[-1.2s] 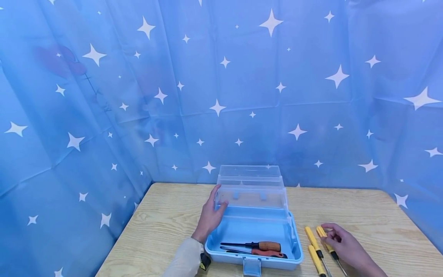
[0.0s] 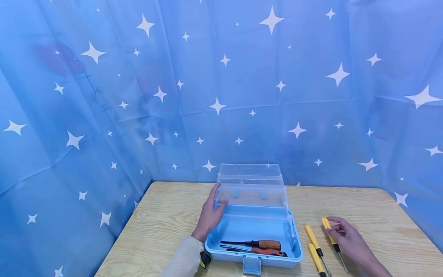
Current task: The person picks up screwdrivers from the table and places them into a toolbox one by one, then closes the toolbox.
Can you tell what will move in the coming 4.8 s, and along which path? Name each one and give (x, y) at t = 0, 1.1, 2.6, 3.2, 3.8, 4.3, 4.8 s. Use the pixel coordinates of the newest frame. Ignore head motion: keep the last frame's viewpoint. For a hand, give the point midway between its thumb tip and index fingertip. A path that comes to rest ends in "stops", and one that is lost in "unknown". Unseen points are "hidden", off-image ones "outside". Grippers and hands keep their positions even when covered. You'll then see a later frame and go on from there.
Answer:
small yellow-handled screwdriver: (334, 242) (335, 230) (322, 211) (315, 204) (302, 194) (290, 185) (279, 181)
right hand: (333, 224) (333, 213) (318, 197) (311, 190) (299, 183) (287, 180) (280, 178)

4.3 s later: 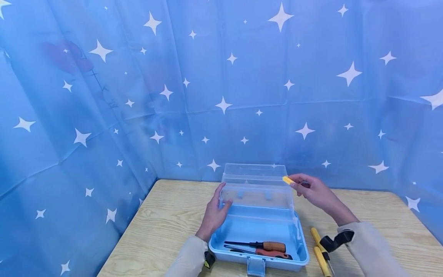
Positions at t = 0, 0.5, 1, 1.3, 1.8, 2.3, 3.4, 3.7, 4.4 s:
small yellow-handled screwdriver: (296, 187) (286, 183) (277, 180) (272, 178) (264, 178) (260, 178) (256, 182) stops
right hand: (294, 181) (286, 179) (277, 178) (272, 178) (264, 177) (260, 178) (256, 182) stops

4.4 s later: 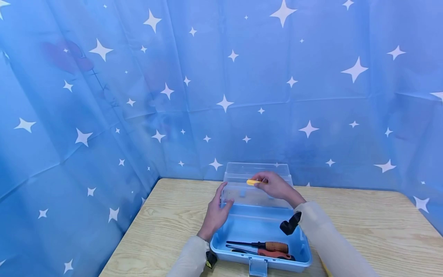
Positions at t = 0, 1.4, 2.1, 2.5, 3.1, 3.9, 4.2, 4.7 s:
right hand: (258, 184) (266, 178) (287, 184) (311, 192) (325, 211) (327, 225) (324, 231) (321, 233)

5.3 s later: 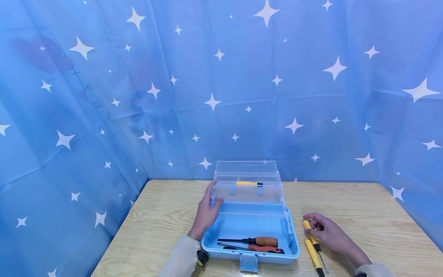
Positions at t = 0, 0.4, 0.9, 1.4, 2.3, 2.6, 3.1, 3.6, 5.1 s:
yellow-handled flathead screwdriver: (314, 242) (317, 242) (317, 238) (319, 235) (322, 232) (321, 228) (318, 219) (311, 210) (295, 189)
right hand: (310, 226) (311, 225) (313, 221) (314, 217) (315, 213) (316, 210) (313, 205) (308, 200) (294, 180)

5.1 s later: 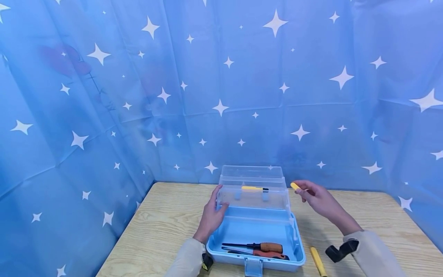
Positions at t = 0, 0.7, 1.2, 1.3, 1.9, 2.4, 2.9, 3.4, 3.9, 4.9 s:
yellow-handled flathead screwdriver: (302, 193) (293, 183) (286, 178) (285, 178) (278, 173) (269, 171) (263, 171) (259, 171) (255, 172) (253, 179)
right hand: (300, 186) (292, 178) (286, 174) (285, 174) (277, 170) (268, 169) (262, 169) (258, 170) (254, 172) (252, 179)

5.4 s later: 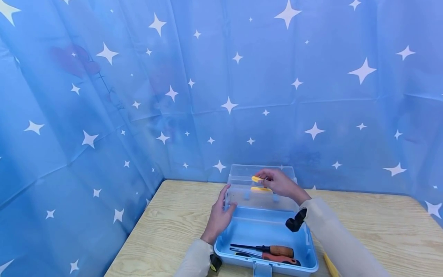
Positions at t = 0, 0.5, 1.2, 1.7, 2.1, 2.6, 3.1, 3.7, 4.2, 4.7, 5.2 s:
right hand: (262, 181) (262, 182) (262, 182) (263, 182) (266, 180) (268, 180) (274, 179) (290, 182) (310, 192) (331, 208) (338, 225)

